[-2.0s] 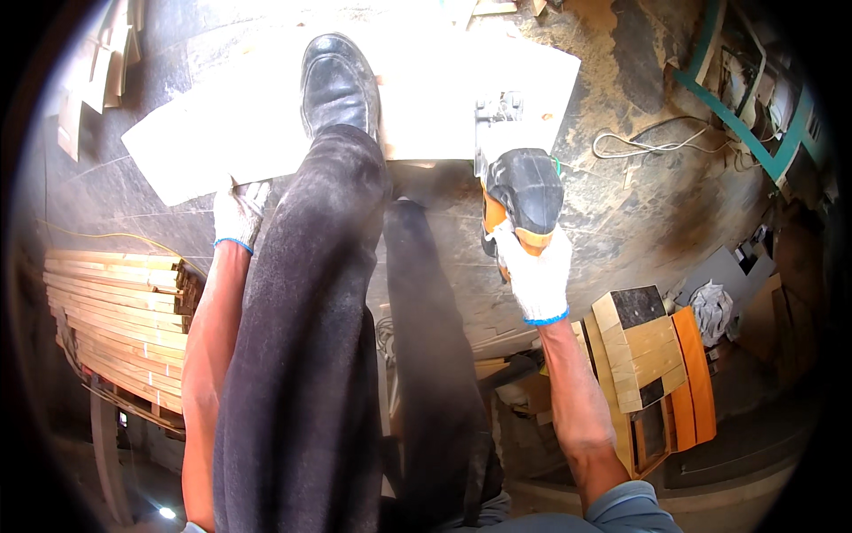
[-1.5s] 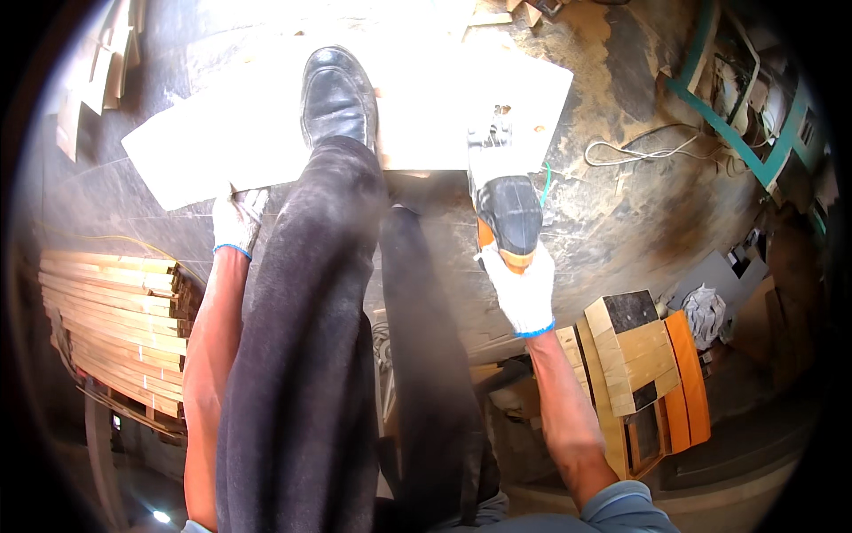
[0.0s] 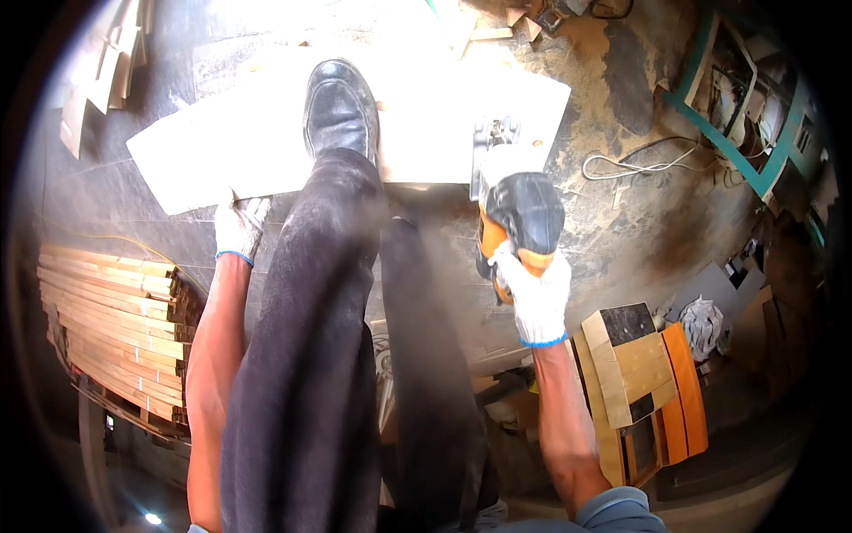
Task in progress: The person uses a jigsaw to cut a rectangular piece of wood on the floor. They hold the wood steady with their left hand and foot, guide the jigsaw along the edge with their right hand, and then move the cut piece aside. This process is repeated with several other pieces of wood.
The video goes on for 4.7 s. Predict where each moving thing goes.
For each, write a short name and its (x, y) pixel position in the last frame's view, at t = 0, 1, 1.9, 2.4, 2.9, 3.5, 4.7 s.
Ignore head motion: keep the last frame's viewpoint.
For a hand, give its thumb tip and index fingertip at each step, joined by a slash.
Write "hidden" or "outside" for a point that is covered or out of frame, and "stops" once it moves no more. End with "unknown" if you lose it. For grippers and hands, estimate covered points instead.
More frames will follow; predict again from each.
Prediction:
orange and black jigsaw: (515, 213) (533, 320) (532, 332) (499, 331) (494, 333) (513, 332) (573, 224)
long pale plywood board with slots: (349, 120) (337, 116) (342, 105) (184, 156) (353, 128) (374, 118) (360, 115)
left hand: (222, 185)/(241, 180) (241, 193)/(257, 192) (264, 150)/(276, 129) (72, 195)/(81, 163) (466, 94)/(437, 83) (342, 107)/(339, 78) (234, 120)/(217, 107)
right hand: (500, 252)/(507, 250) (529, 349)/(528, 341) (531, 345)/(535, 347) (494, 349)/(500, 346) (487, 351)/(491, 348) (506, 351)/(505, 351) (585, 278)/(581, 262)

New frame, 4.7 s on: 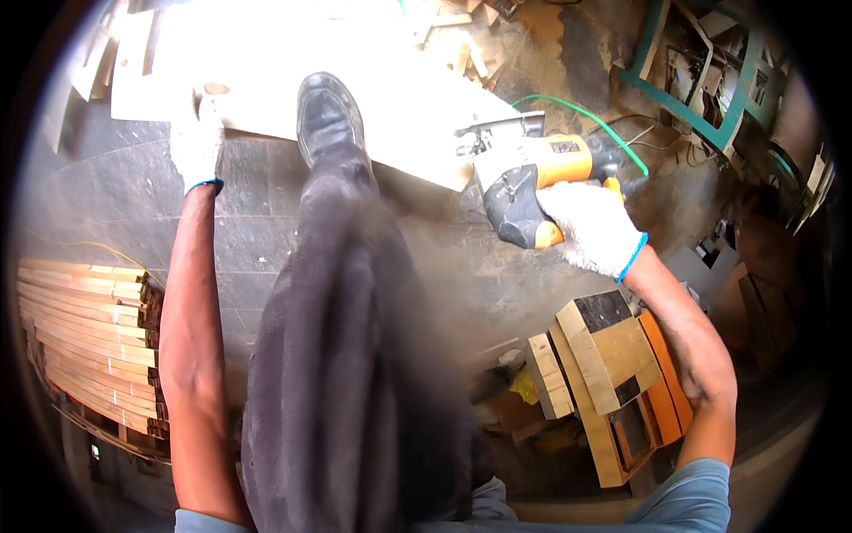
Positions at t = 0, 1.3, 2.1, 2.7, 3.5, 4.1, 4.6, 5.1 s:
orange and black jigsaw: (535, 176) (525, 122) (496, 157) (500, 164) (494, 178) (489, 183) (487, 188) (484, 189)
long pale plywood board with slots: (326, 87) (329, 99) (327, 110) (331, 109) (326, 102) (328, 102) (331, 99) (335, 105)
left hand: (209, 97)/(193, 86) (290, 127)/(288, 136) (283, 124)/(286, 128) (285, 126)/(284, 129) (267, 127)/(276, 130) (265, 128)/(273, 129) (264, 129)/(275, 135) (258, 131)/(270, 141)
right hand: (554, 229)/(548, 212) (590, 159)/(565, 146) (549, 183)/(531, 169) (546, 184)/(537, 175) (529, 213)/(522, 189) (514, 220)/(510, 199) (506, 224)/(505, 208) (496, 227)/(500, 209)

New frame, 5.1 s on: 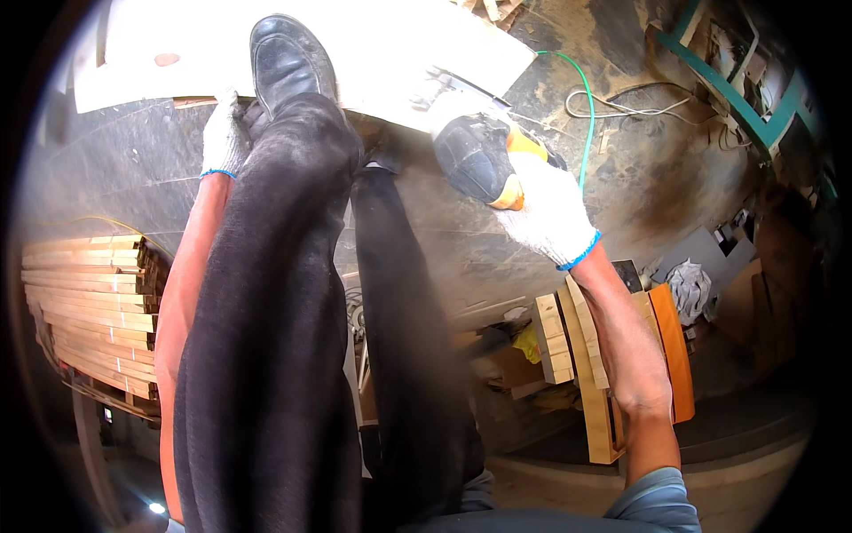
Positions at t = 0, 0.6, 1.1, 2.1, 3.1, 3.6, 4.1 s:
orange and black jigsaw: (482, 149) (472, 142) (476, 138) (595, 159) (497, 171) (476, 184) (476, 184)
long pale plywood board with slots: (304, 51) (303, 48) (302, 45) (308, 34) (308, 34) (279, 28) (68, 158)
left hand: (228, 88)/(248, 96) (229, 88)/(245, 91) (229, 84)/(239, 88) (220, 105)/(241, 108) (221, 253)/(233, 253) (211, 156)/(220, 150) (199, 92)/(228, 72)
right hand: (498, 195)/(505, 173) (488, 190)/(499, 171) (490, 187)/(503, 175) (608, 224)/(609, 197) (468, 187)/(476, 178) (510, 79)/(494, 76) (538, 201)/(512, 192)

